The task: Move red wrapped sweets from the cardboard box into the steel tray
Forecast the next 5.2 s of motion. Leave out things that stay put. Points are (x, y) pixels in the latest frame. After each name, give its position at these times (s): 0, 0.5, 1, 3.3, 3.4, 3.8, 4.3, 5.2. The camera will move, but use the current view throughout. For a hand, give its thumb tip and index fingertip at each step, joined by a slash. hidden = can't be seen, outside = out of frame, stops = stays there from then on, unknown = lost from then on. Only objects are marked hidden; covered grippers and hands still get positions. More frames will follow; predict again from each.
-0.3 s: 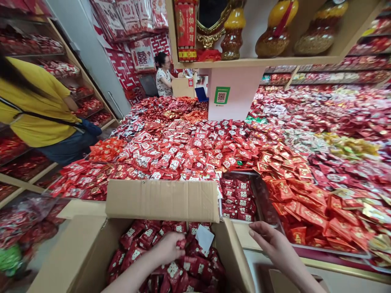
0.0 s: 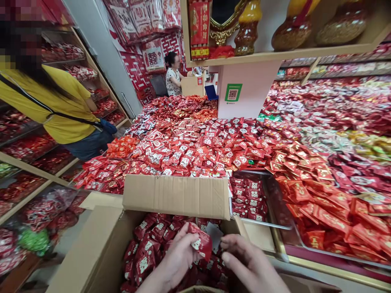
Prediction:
red wrapped sweet: (200, 241) (214, 242) (217, 232) (237, 192) (237, 192) (240, 192) hidden hidden
left hand: (200, 233)/(198, 231) (217, 242)/(212, 235) (212, 234)/(213, 222) unknown
right hand: (227, 253)/(222, 243) (223, 239)/(223, 247) (219, 262)/(217, 256) (246, 196)/(239, 195) (245, 195)/(239, 194) (244, 196)/(241, 194) (254, 213)/(250, 212) (245, 198)/(243, 197)

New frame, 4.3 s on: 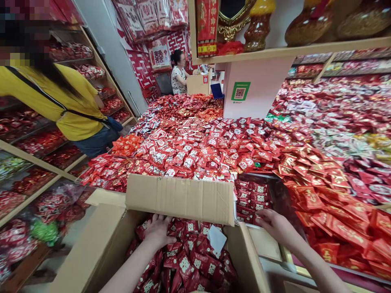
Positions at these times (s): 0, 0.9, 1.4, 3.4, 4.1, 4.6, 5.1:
red wrapped sweet: hidden hidden (207, 253) (237, 239) (261, 207) (265, 212) (261, 212)
left hand: (173, 236)/(171, 217) (182, 220)/(180, 220) (199, 243)/(204, 240) unknown
right hand: (258, 217)/(254, 216) (250, 202)/(247, 200) (217, 248)/(212, 238) (244, 230)/(238, 227) (266, 205)/(263, 203) (269, 210)/(266, 211) (263, 208)/(263, 206)

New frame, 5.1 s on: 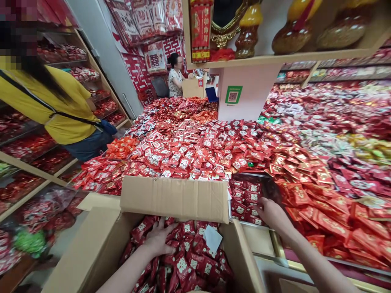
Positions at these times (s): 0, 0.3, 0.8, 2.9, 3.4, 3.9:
red wrapped sweet: hidden hidden (198, 238) (259, 184) (254, 186) hidden
red wrapped sweet: hidden hidden (184, 252) hidden hidden (223, 239)
left hand: (172, 252)/(176, 224) (168, 241)/(175, 232) (192, 254)/(186, 240) unknown
right hand: (258, 206)/(258, 205) (260, 217)/(258, 219) (244, 243)/(240, 236) (266, 187)/(263, 187) (260, 188)/(259, 189) (231, 249)/(227, 232)

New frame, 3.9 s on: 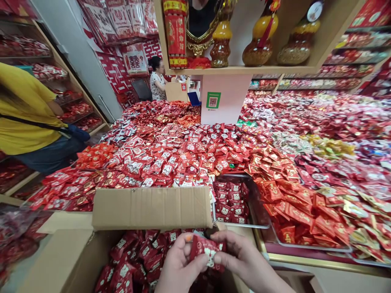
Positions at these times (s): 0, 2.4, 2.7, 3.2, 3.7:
red wrapped sweet: hidden hidden (160, 251) (193, 263) (194, 252)
red wrapped sweet: hidden hidden (170, 278) (184, 289) outside
right hand: (214, 260)/(210, 241) (234, 249)/(237, 261) (206, 273)/(204, 268) (201, 250)/(199, 251) (206, 273)/(196, 273)

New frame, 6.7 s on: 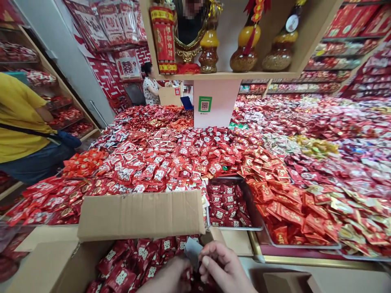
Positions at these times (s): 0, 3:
left hand: (192, 270)/(188, 268) (165, 250)/(164, 247)
right hand: (204, 257)/(203, 259) (214, 227)/(213, 228)

